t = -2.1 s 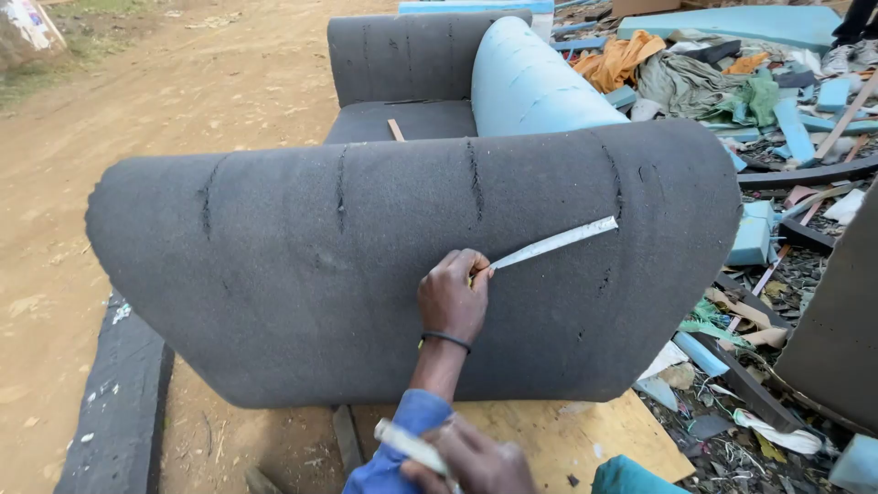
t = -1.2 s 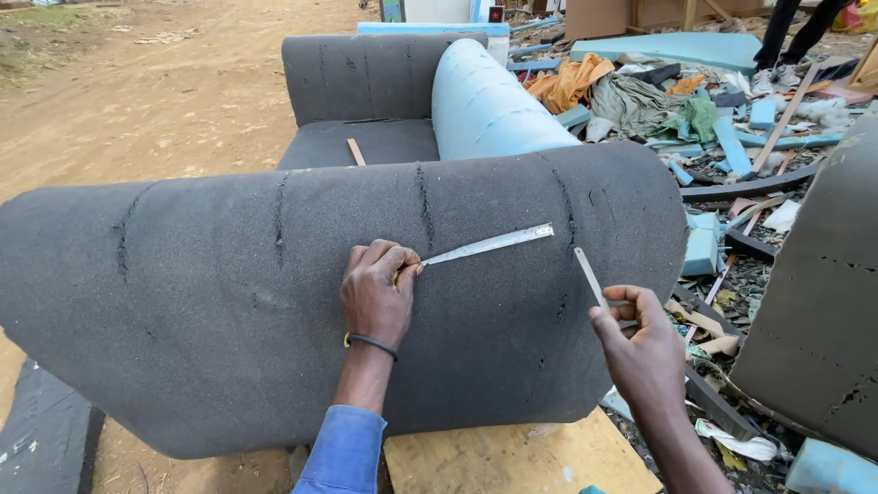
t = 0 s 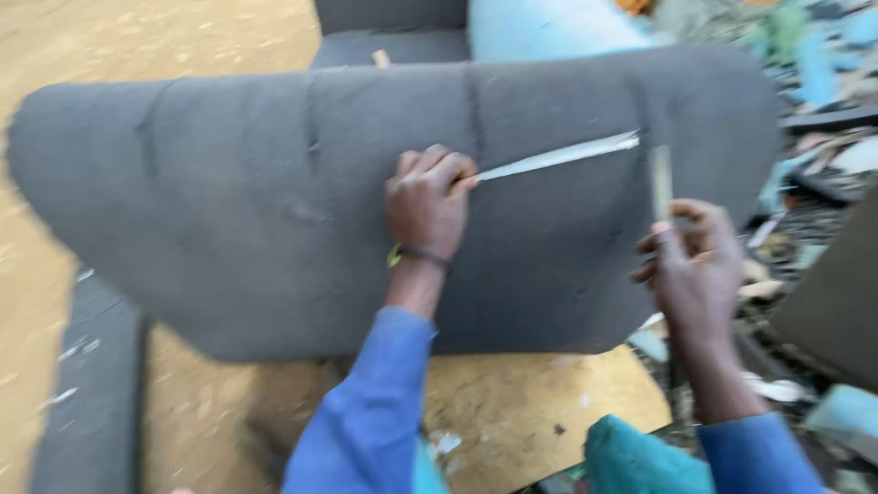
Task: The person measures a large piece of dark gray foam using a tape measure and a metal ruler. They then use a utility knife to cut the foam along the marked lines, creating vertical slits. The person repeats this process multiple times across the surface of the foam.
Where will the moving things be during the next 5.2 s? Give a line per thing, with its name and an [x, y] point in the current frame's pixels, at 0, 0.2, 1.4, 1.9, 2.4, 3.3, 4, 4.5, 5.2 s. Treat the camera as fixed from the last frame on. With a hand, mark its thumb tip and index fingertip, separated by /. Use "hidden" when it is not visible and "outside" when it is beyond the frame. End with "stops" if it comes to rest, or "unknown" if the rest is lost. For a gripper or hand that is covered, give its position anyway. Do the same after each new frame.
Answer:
yellow tape measure with white tape: [528, 163] [535, 167] [578, 175] [522, 175] [543, 161] [541, 172] [543, 188] [544, 186] [534, 197]
long metal blade knife with wrapped handle: [663, 220] [673, 216] [675, 220] [676, 216] [677, 212] [650, 236] [635, 289] [635, 318] [642, 320]
left hand: [476, 183]/[471, 180] [478, 182]/[475, 182] [523, 183]/[518, 183] [502, 179]/[499, 180] [488, 173]/[482, 173] [483, 177]/[480, 184] [486, 194]/[485, 196] [486, 192]/[483, 191] [484, 203]/[473, 204]
right hand: [661, 226]/[670, 210] [678, 216]/[680, 197] [670, 230]/[676, 217] unknown

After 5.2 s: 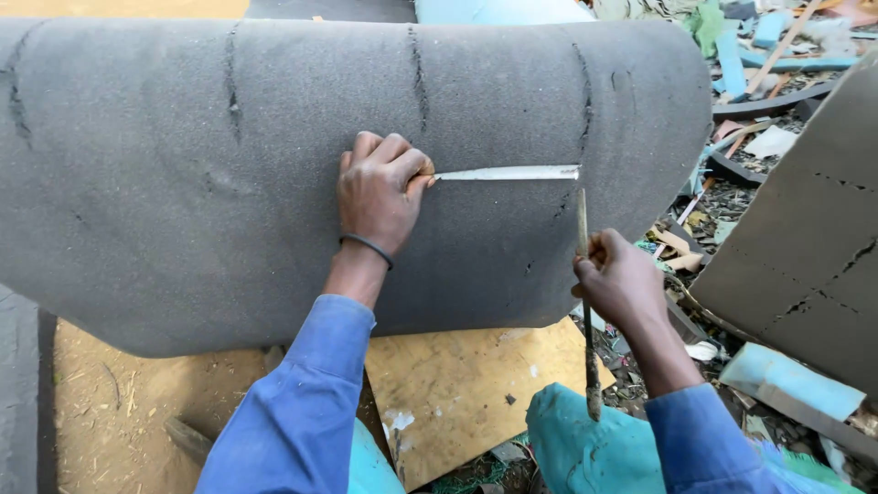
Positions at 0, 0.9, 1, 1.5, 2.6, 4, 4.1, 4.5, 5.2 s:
long metal blade knife with wrapped handle: [586, 295] [485, 313] [478, 312] [521, 309] [618, 213] [616, 216] [614, 216] [622, 209] [626, 199]
left hand: [433, 179]/[422, 180] [436, 183]/[428, 185] [433, 187]/[426, 185] [431, 187]/[427, 187] [432, 183]/[429, 182] [406, 178]/[411, 171] [407, 178]/[412, 170] [412, 173]/[413, 170] [413, 160]/[412, 171]
right hand: [571, 267]/[578, 258] [471, 277]/[479, 272] [461, 275]/[466, 258] [511, 266]/[515, 251] [576, 168]/[582, 172] [577, 168]/[583, 169] [576, 168]/[583, 168] [580, 165]/[590, 162] [580, 166]/[591, 178]

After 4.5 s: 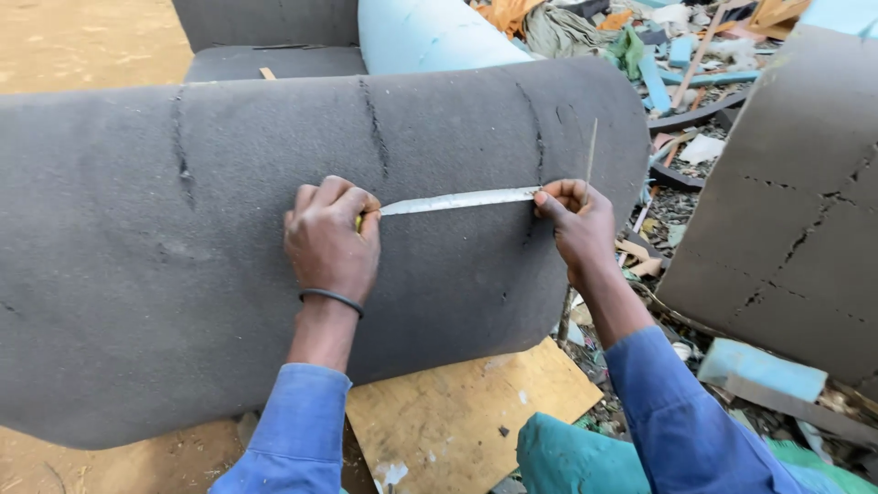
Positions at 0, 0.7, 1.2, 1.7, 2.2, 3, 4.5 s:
long metal blade knife with wrapped handle: [579, 231] [581, 223] [361, 436] [331, 407] [456, 307] [455, 305] [421, 334]
right hand: [534, 193]/[543, 189] [534, 196]/[545, 207] [277, 480]/[305, 431] [297, 378]/[307, 380] [452, 287]/[447, 340] [438, 299]/[441, 289] [409, 286]/[414, 282]

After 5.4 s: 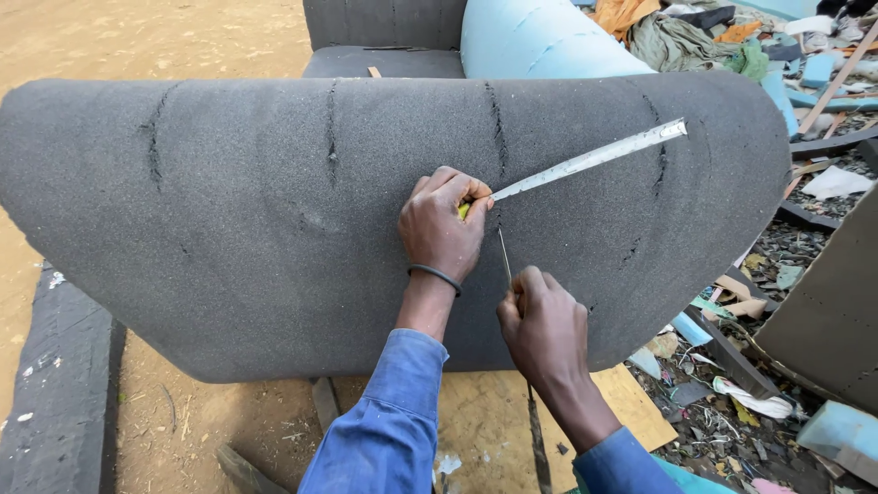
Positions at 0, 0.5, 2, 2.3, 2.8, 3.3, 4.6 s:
yellow tape measure with white tape: [561, 169] [560, 193] [549, 242] stops
long metal blade knife with wrapped handle: [523, 350] [552, 356] [577, 388] [574, 392] [539, 386] [515, 358] [516, 370]
left hand: [489, 201]/[483, 202] [486, 212]/[483, 211] [492, 242]/[488, 246] [489, 245]/[486, 248] stops
right hand: [511, 297]/[518, 296] [533, 306]/[542, 304] [570, 358]/[571, 366] [566, 358]/[565, 364] [527, 342]/[539, 347] [504, 315]/[512, 312] [507, 322]/[515, 321]

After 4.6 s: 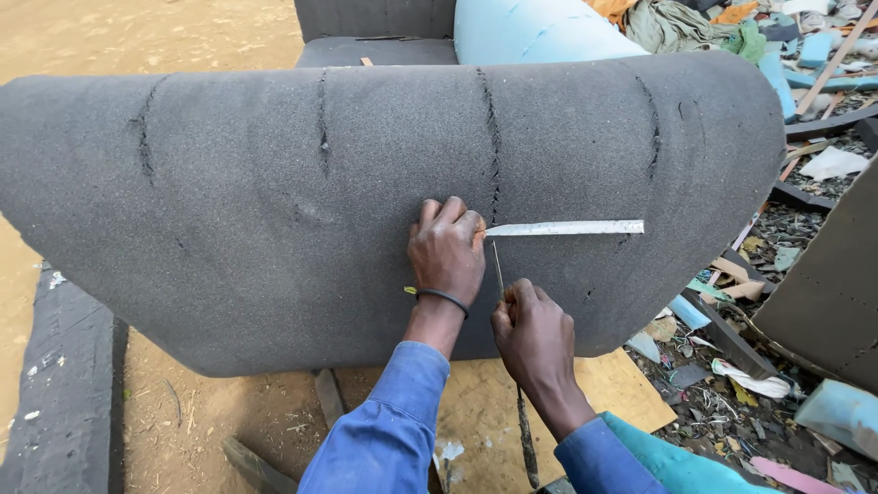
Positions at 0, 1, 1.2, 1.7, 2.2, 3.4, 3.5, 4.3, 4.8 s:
yellow tape measure with white tape: [542, 228] [555, 202] [553, 197] [556, 198] [553, 216] [572, 276] [571, 274] [535, 286] [521, 284]
long metal blade knife with wrapped handle: [513, 354] [514, 356] [512, 336] [506, 341] [553, 386] [730, 272] [737, 278] [671, 289] [647, 279]
left hand: [481, 235]/[480, 236] [484, 228]/[477, 230] [483, 227]/[478, 229] [483, 228]/[479, 228] [484, 233]/[478, 232] [503, 269]/[510, 281] [505, 269]/[508, 276] [474, 287]/[472, 289] [462, 289]/[458, 292]
right hand: [504, 307]/[511, 306] [502, 300]/[508, 299] [503, 284]/[511, 281] [496, 301]/[505, 301] [547, 325]/[545, 322] [665, 279]/[677, 261] [675, 282]/[682, 262] [633, 292]/[631, 282] [620, 281]/[619, 270]

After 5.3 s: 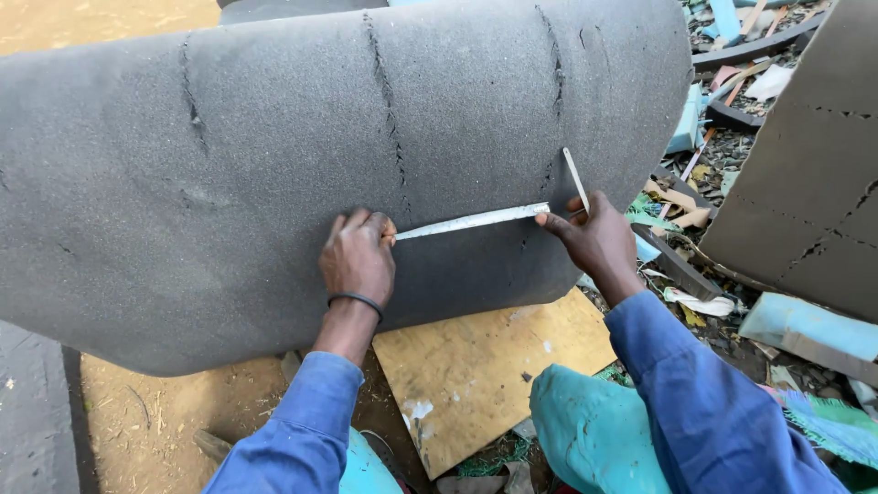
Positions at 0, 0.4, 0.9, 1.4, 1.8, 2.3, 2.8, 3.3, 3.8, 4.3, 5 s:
yellow tape measure with white tape: [451, 224] [448, 217] [445, 216] [443, 216] [444, 215] [444, 214] [443, 215] [445, 215] [444, 216] [442, 215] [455, 193]
long metal blade knife with wrapped handle: [589, 214] [583, 220] [581, 223] [579, 219] [577, 217] [578, 215] [613, 235] [466, 320] [440, 320] [435, 320] [431, 322]
left hand: [391, 238]/[388, 242] [385, 233]/[384, 236] [385, 229]/[385, 233] [381, 230]/[386, 230] [382, 230]/[385, 229] [382, 229]/[385, 228] [380, 231]/[381, 231] [380, 220]/[385, 226] [380, 223]/[385, 228] [379, 227]/[385, 228] [387, 226]/[384, 227]
right hand: [539, 218]/[575, 213] [539, 216]/[548, 211] [540, 215]/[546, 209] [539, 211]/[544, 207] [539, 212]/[546, 207] [541, 210]/[547, 204] [603, 168]/[588, 199] [460, 309]/[460, 307] [428, 284]/[433, 275] [424, 280]/[428, 271] [422, 282]/[424, 280]

